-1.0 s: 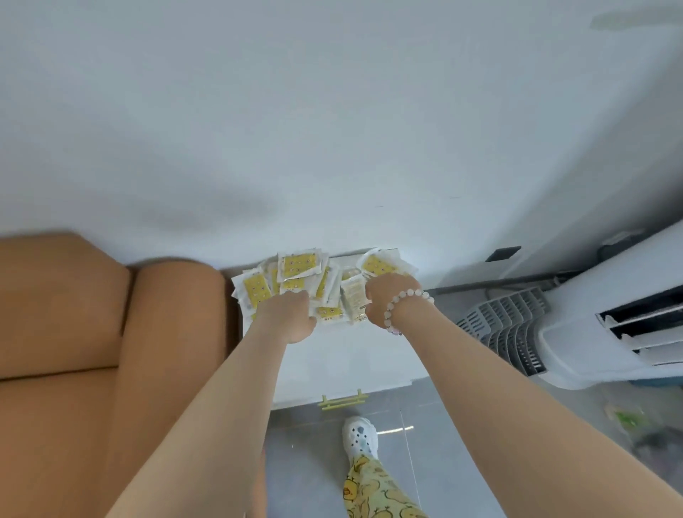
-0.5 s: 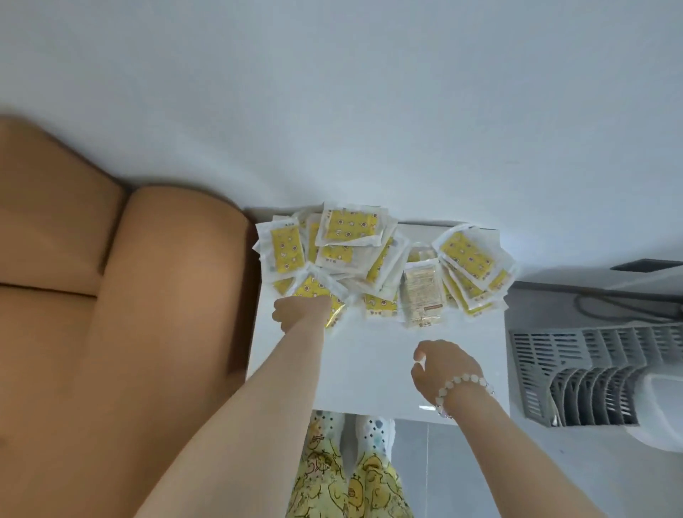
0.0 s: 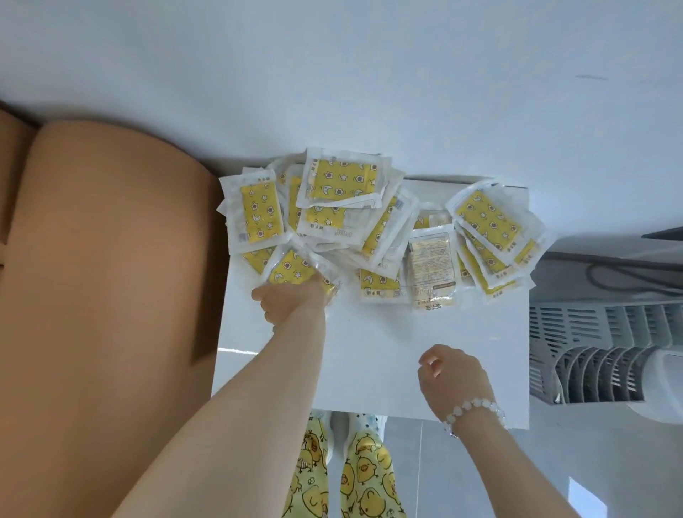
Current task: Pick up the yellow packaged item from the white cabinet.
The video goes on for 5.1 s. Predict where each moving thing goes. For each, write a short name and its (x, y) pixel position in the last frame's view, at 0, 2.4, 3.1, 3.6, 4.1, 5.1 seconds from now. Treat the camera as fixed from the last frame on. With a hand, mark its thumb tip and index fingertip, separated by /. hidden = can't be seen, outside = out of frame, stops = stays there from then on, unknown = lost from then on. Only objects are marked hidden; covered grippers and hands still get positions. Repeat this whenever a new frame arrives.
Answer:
yellow packet stack: (299, 276) (388, 333) (384, 332) (380, 332) (388, 342) (390, 356)
yellow packet: (259, 210) (258, 214) (355, 323) (376, 321) (387, 340) (389, 356)
yellow packet: (258, 258) (258, 258) (258, 258) (258, 258) (258, 258) (274, 298)
left hand: (320, 270)/(273, 293) (239, 190)/(248, 188) (383, 329)/(352, 297) (392, 324)/(364, 298) (396, 349)/(379, 269) (243, 313)/(282, 275)
right hand: (427, 359)/(418, 358) (366, 319)/(363, 315) unknown

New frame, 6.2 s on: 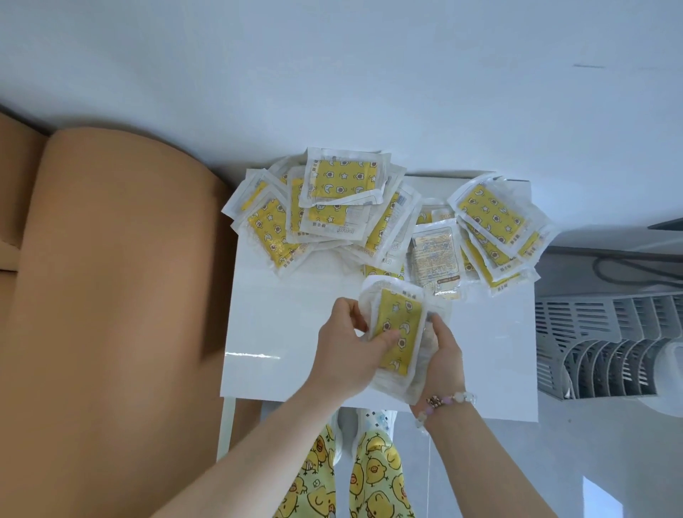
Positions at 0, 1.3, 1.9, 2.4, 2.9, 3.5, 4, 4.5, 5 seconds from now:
yellow packet stack: (406, 347) (424, 348) (427, 362) (432, 364) (399, 329) (412, 352) (121, 423) outside hidden
yellow packet: (397, 331) (429, 348) (435, 362) (437, 366) (400, 332) hidden hidden hidden hidden
yellow packet bunch: (345, 177) (345, 177) (350, 180) (324, 214) (338, 328) (343, 339) outside hidden hidden
left hand: (398, 327)/(371, 314) (334, 176)/(289, 180) (342, 171)/(315, 166) (305, 188)/(308, 175) (345, 296)/(340, 288) (359, 339)/(341, 315) outside/(9, 485) outside unknown
right hand: (426, 311)/(387, 304) (418, 330)/(407, 339) (422, 344)/(409, 352) (426, 345)/(415, 351) (393, 310)/(383, 317) (386, 336)/(372, 329) (51, 427)/(94, 413) outside unknown

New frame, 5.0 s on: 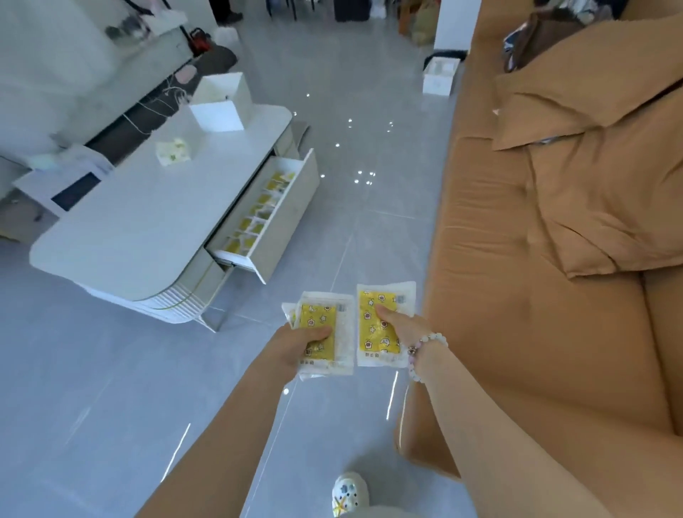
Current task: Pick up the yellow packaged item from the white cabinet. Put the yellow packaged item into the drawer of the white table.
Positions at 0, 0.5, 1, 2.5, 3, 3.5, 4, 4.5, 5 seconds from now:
yellow packet stack: (383, 323) (340, 279) (354, 192) (263, 168) (253, 222) (246, 224) (242, 223) (239, 230) (241, 232)
yellow packet bunch: (321, 332) (277, 289) (300, 198) (241, 225) (239, 244) (235, 248) (240, 243) stops
left hand: (332, 333)/(331, 326) (286, 287)/(284, 285) (304, 195)/(305, 197) (235, 216)/(239, 218) (233, 240)/(235, 244) (228, 249)/(214, 249) (238, 223)/(238, 227) (236, 232)/(232, 236) (239, 235)/(234, 238)
right hand: (373, 303)/(376, 320) (328, 264)/(336, 280) (342, 184)/(349, 197) (251, 166)/(265, 181) (248, 222)/(252, 223) (243, 225)/(245, 226) (241, 225)/(240, 227) (249, 215)/(248, 215) (244, 222)/(244, 222)

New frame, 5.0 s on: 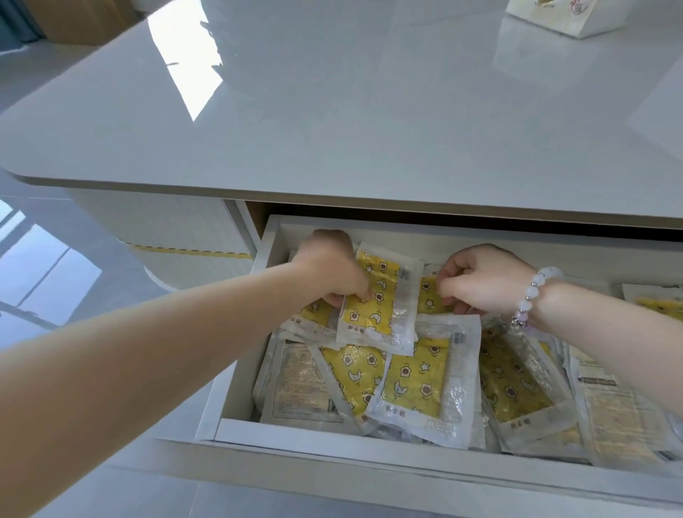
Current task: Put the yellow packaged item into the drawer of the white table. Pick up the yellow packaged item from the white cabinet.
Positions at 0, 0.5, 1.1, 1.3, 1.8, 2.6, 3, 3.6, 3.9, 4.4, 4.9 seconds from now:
left hand: (376, 292)/(352, 284) (353, 281)/(357, 279) unknown

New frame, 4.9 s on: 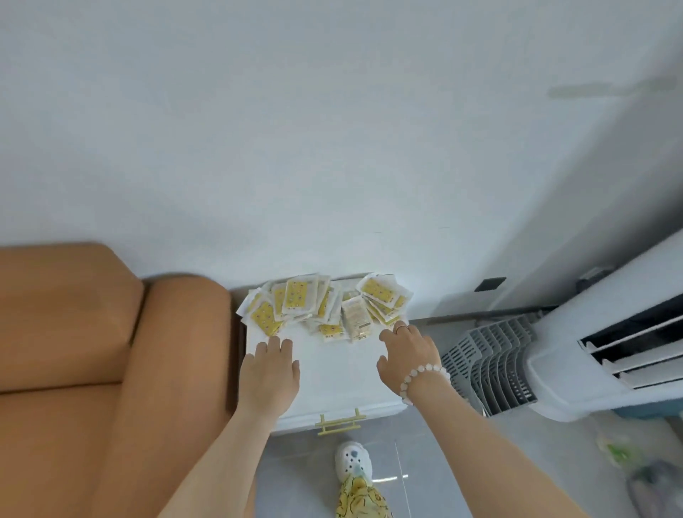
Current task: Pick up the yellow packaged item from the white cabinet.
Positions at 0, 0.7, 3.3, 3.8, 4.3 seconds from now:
yellow packet stack: (298, 295) (298, 295) hidden (354, 350) (362, 342)
yellow packet: hidden hidden (288, 299) (286, 303) (328, 323)
left hand: (288, 389)/(281, 368) (295, 289)/(283, 286) (293, 298)/(269, 305) (294, 301)/(271, 312) (324, 322)/(320, 319)
right hand: (382, 348)/(379, 331) (357, 326)/(358, 314) unknown

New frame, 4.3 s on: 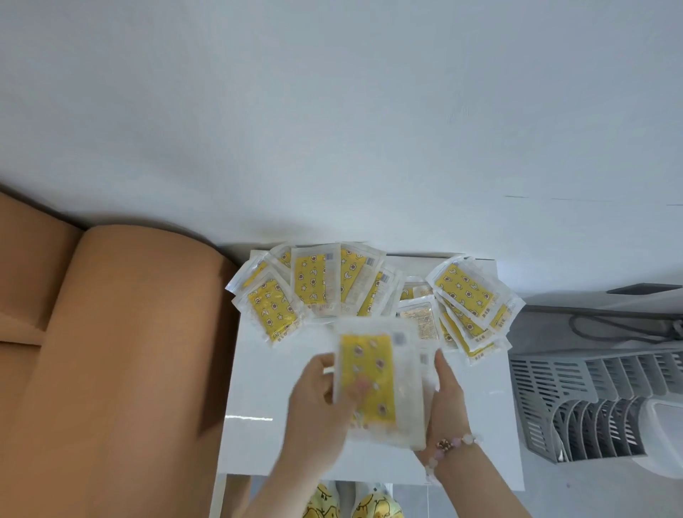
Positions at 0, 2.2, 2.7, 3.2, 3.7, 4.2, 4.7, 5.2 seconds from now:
yellow packet stack: (425, 390) hidden hidden (402, 387) (414, 422) (421, 414) (404, 390) (421, 405)
yellow packet: (272, 308) (359, 402) (378, 393) (393, 386) (410, 420) (420, 414) (403, 390) hidden
yellow packet: (314, 279) (314, 279) (314, 279) (314, 279) (317, 277) (308, 271) (362, 370) (393, 390)
left hand: (364, 376)/(357, 367) (392, 415)/(360, 379) unknown

